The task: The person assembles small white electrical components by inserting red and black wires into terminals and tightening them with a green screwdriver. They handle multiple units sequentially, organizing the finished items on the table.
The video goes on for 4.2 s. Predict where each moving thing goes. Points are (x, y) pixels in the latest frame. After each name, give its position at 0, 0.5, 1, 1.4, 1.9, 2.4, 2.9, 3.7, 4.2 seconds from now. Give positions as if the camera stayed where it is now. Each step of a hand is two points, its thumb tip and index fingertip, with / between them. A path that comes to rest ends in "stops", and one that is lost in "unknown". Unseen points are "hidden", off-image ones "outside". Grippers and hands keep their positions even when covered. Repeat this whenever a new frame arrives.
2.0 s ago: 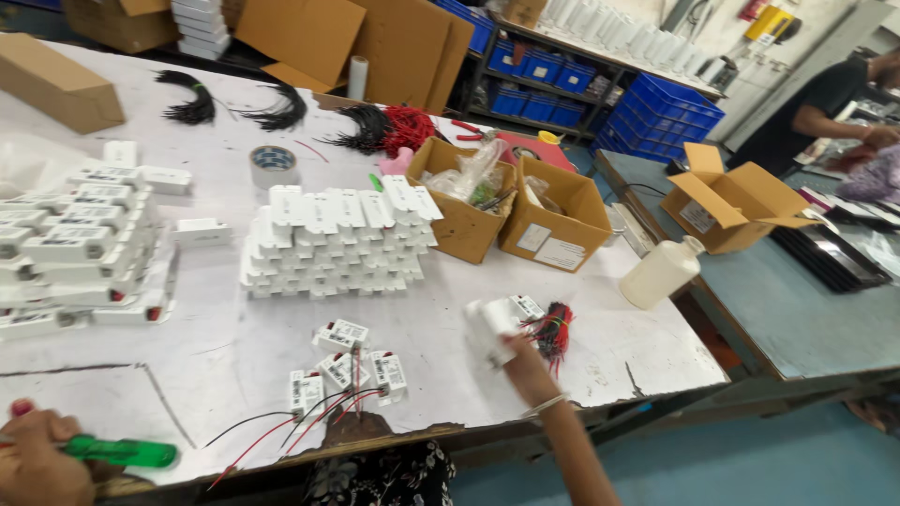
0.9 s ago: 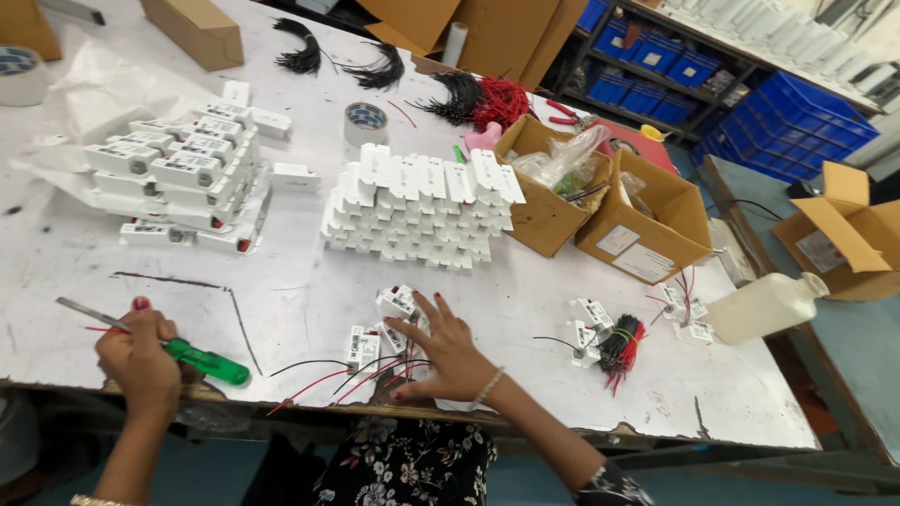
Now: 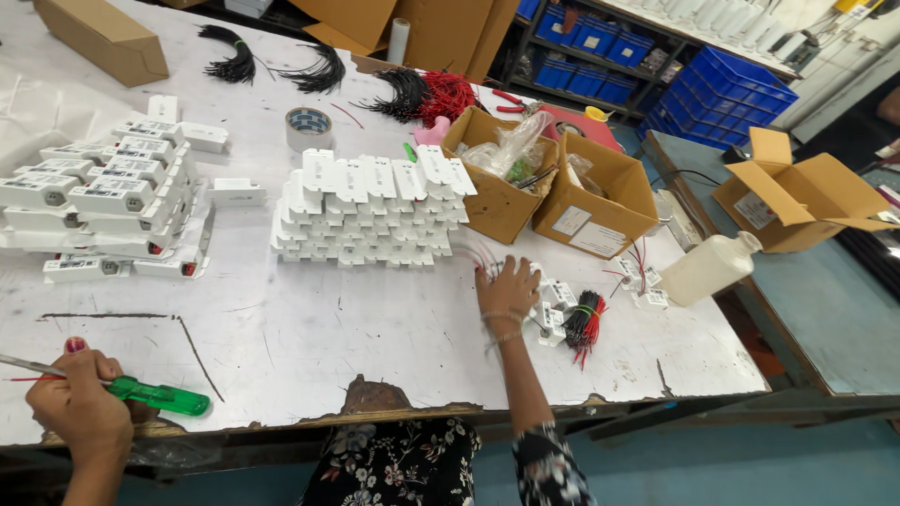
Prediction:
green screwdriver: (115, 387) (124, 387) (163, 372) (167, 381) (165, 456) (414, 421) (531, 379) (371, 345) (357, 338)
small white module: (550, 323) (551, 320) (531, 327) (435, 375) (361, 388) (366, 385) (348, 350) (335, 340) (335, 340)
small white module: (558, 294) (555, 291) (509, 305) (462, 318) (386, 341) (384, 329) stops
short red wire: (28, 379) (43, 378) (59, 402) (72, 421) (90, 447) (355, 369) (338, 365) (315, 361) (311, 359)
left hand: (82, 354)/(113, 381) (88, 359)/(116, 385) (118, 339)/(143, 365) (126, 339)/(148, 368) (149, 406)/(165, 422) (376, 403)/(360, 366) (356, 373)/(324, 314) (319, 364)/(316, 362) (319, 363)/(313, 361)
right hand: (475, 274)/(508, 258) (557, 336)/(547, 281) (529, 357)/(535, 320) (436, 390)/(445, 347) (329, 429)/(341, 358) (412, 435)/(425, 408) (554, 383)/(545, 372) (425, 306)/(414, 337) (402, 297)/(400, 332)

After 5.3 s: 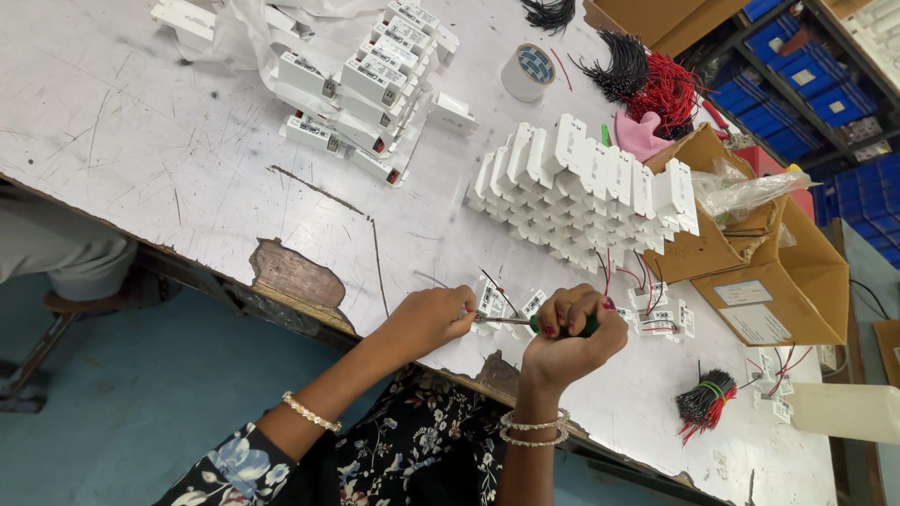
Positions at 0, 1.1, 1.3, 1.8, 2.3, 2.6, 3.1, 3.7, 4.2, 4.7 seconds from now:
green screwdriver: (537, 323) (721, 380) (680, 429) (640, 434) (673, 385) (652, 366) (588, 390) (603, 377) (544, 340) (629, 412)
small white module: (532, 306) (532, 306) (532, 306) (532, 306) (532, 306) (532, 306) (532, 306) (532, 306) (533, 319) (524, 344)
banded bundle of red and black wires: (706, 401) (696, 383) (706, 388) (667, 387) (657, 379) (669, 370) stops
short red wire: (464, 312) (446, 293) stops
short red wire: hidden hidden hidden (637, 398) (579, 363) (532, 326) (473, 339) (467, 355) (480, 348) (485, 355)
left hand: (469, 317)/(465, 309) (494, 299)/(495, 286) (566, 352)/(566, 351) (619, 406)/(610, 415) (549, 369)/(548, 360) (518, 337)/(518, 331) (462, 335)/(444, 347) (478, 342)/(483, 330) (493, 354)/(488, 346) (499, 363)/(494, 356)
right hand: (605, 307)/(580, 333) (700, 363)/(701, 385) (729, 377)/(703, 373) (690, 382)/(659, 372) (666, 364)/(666, 383) (620, 353)/(642, 350) (564, 378)/(568, 380) (593, 368)/(597, 373) (514, 342)/(541, 296) (699, 377)/(668, 398)

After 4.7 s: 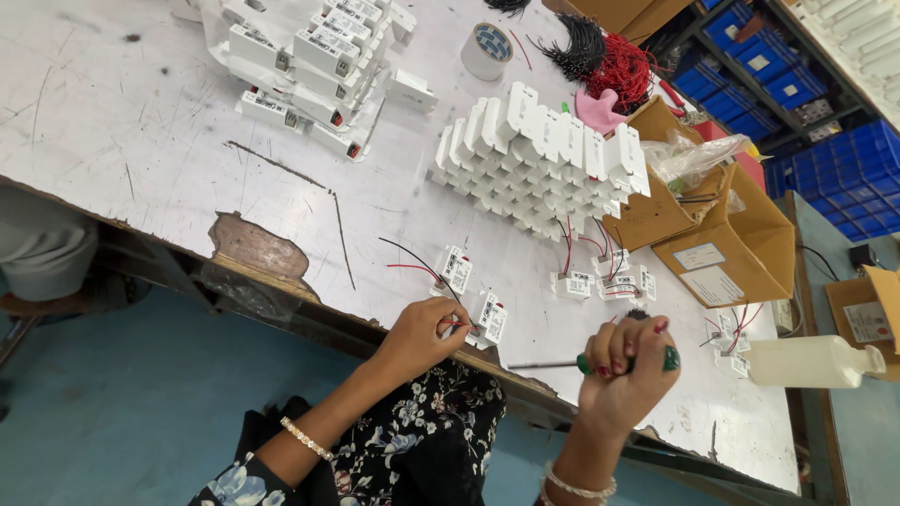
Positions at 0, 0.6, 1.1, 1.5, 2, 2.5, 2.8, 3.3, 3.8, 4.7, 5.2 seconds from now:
green screwdriver: (588, 364) (538, 329) (531, 329) (522, 316) (541, 325) (535, 324) (531, 322) (533, 323) (539, 321) (512, 341) (510, 316)
small white module: (454, 271) (454, 271) (454, 271) (454, 271) (454, 271) (454, 271) (454, 271) (454, 271) (454, 271) (454, 271) (442, 251)
small white module: (491, 318) (491, 318) (491, 318) (491, 318) (491, 318) (491, 318) (491, 318) (491, 318) (491, 318) (497, 314) (476, 258)
short red wire: (453, 325) (450, 324) (450, 324) (453, 325) (453, 322) (455, 324) (456, 322) (465, 324) (466, 323) (467, 322) (416, 272)
left hand: (467, 331)/(462, 325) (465, 331)/(462, 325) (465, 331)/(462, 325) (466, 331)/(463, 323) (467, 330)/(463, 324) (469, 328)/(464, 322) (468, 328)/(463, 322) (469, 327)/(463, 322) (475, 321)/(469, 314) (457, 315)/(463, 316) (330, 245)/(330, 241)
right hand: (649, 324)/(623, 348) (597, 290)/(579, 325) (586, 290)/(569, 327) (550, 268)/(536, 297) (592, 288)/(582, 324) (585, 284)/(573, 322) (578, 284)/(568, 322) (581, 282)/(570, 318) (588, 283)/(577, 316) (481, 342)/(507, 287) (419, 283)/(458, 238)

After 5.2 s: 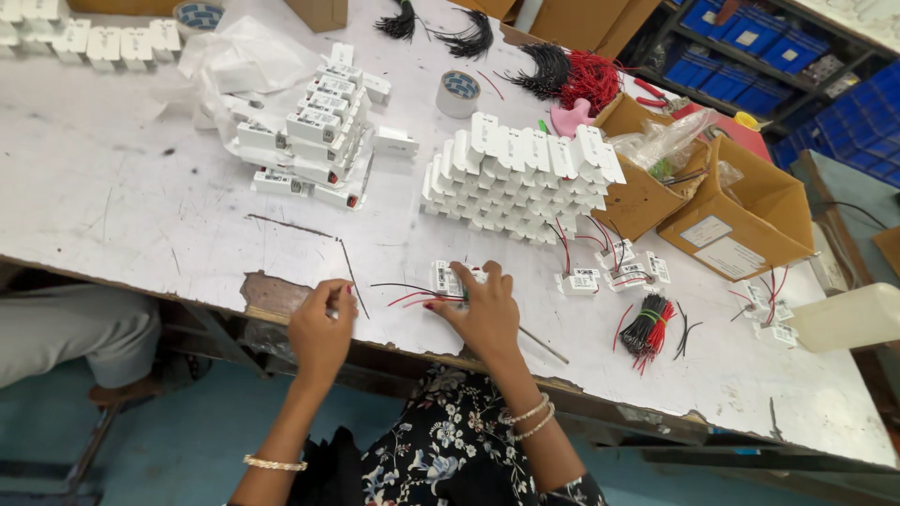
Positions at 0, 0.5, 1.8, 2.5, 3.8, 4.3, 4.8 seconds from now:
green screwdriver: (515, 326) (511, 318) (705, 349) (692, 335) (453, 276) (318, 243) (315, 242)
small white module: (447, 280) (460, 271) (745, 350) stops
small white module: (475, 280) (485, 272) (761, 368) stops
short red wire: (411, 295) (424, 270) hidden hidden hidden hidden hidden
short red wire: (425, 301) (443, 311) hidden hidden hidden hidden hidden
left hand: (347, 289)/(347, 286) (349, 292)/(351, 292) (612, 328)/(603, 321) (622, 303)/(610, 305) (454, 294)/(458, 314) (325, 254)/(326, 289) (323, 252)/(322, 288)
right hand: (428, 309)/(456, 265) (444, 293)/(469, 258) (676, 331)/(697, 351) (672, 332)/(685, 344) (518, 204)/(531, 189) (463, 162)/(504, 147) (462, 173)/(499, 145)

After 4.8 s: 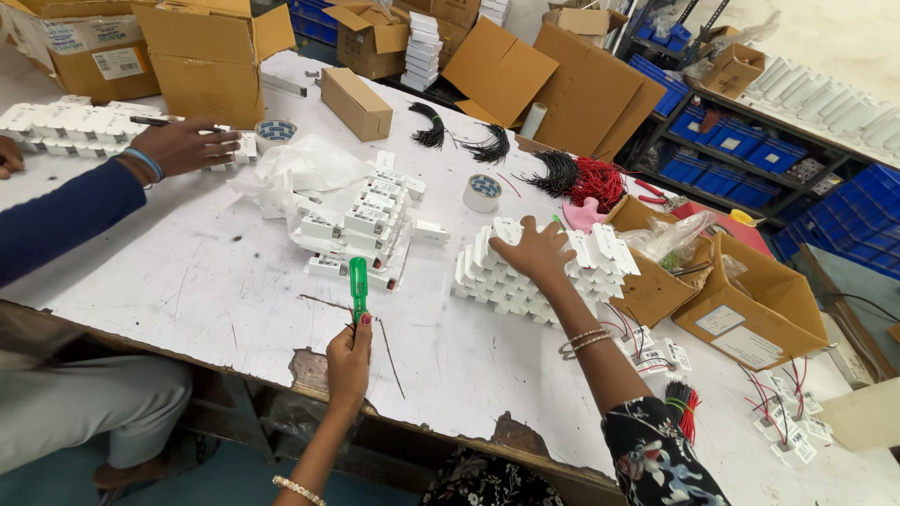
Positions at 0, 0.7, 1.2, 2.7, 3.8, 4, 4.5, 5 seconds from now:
bunch of three white modules: (532, 242) (561, 295) (502, 370) (491, 364) (469, 364) stops
small white module: hidden hidden hidden hidden (569, 234) (565, 266) (520, 375) (520, 378)
left hand: (366, 319)/(362, 354) (373, 322)/(372, 353) stops
right hand: (492, 246)/(524, 222) (594, 280)/(563, 266) (544, 366)/(514, 353) (522, 385)/(526, 353) (572, 226)/(571, 221) (576, 258)/(558, 254) (527, 369)/(533, 369) (573, 250)/(622, 239)

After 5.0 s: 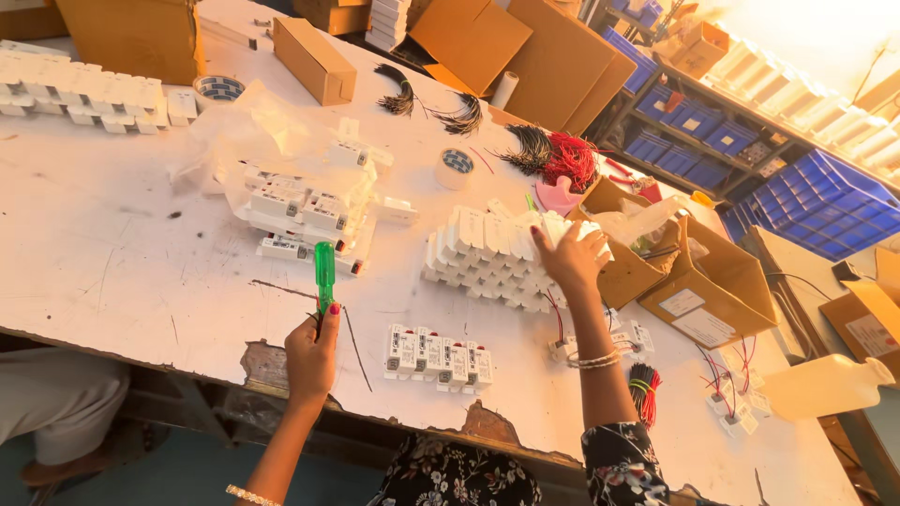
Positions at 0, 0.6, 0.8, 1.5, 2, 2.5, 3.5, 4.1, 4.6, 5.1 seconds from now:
green screwdriver: (325, 298) (324, 299) (323, 296) (324, 295) (324, 296) (323, 295) (325, 294) (329, 295) (326, 299) (457, 314)
pair of white modules: (562, 229) (548, 226) (562, 233) (533, 362) (520, 348) (525, 362) stops
small white module: hidden hidden hidden (581, 231) (581, 231) (581, 231) (596, 276) (568, 380) (569, 374) (559, 373)
left hand: (334, 308)/(329, 346) (335, 306)/(330, 345) (333, 306)/(328, 346) (334, 303)/(332, 342) (334, 305)/(330, 345) (334, 304)/(328, 344) (337, 303)/(328, 344) (340, 303)/(333, 344) (335, 305)/(331, 342) (466, 329)/(450, 341)
right hand: (536, 230)/(584, 218) (527, 236)/(557, 214) (566, 226)/(557, 219) (560, 356)/(532, 351) (560, 351)/(555, 348) (534, 375)/(545, 353) (617, 275)/(599, 258) (583, 362)/(572, 344) (598, 352)/(587, 348) (557, 354)/(553, 355)

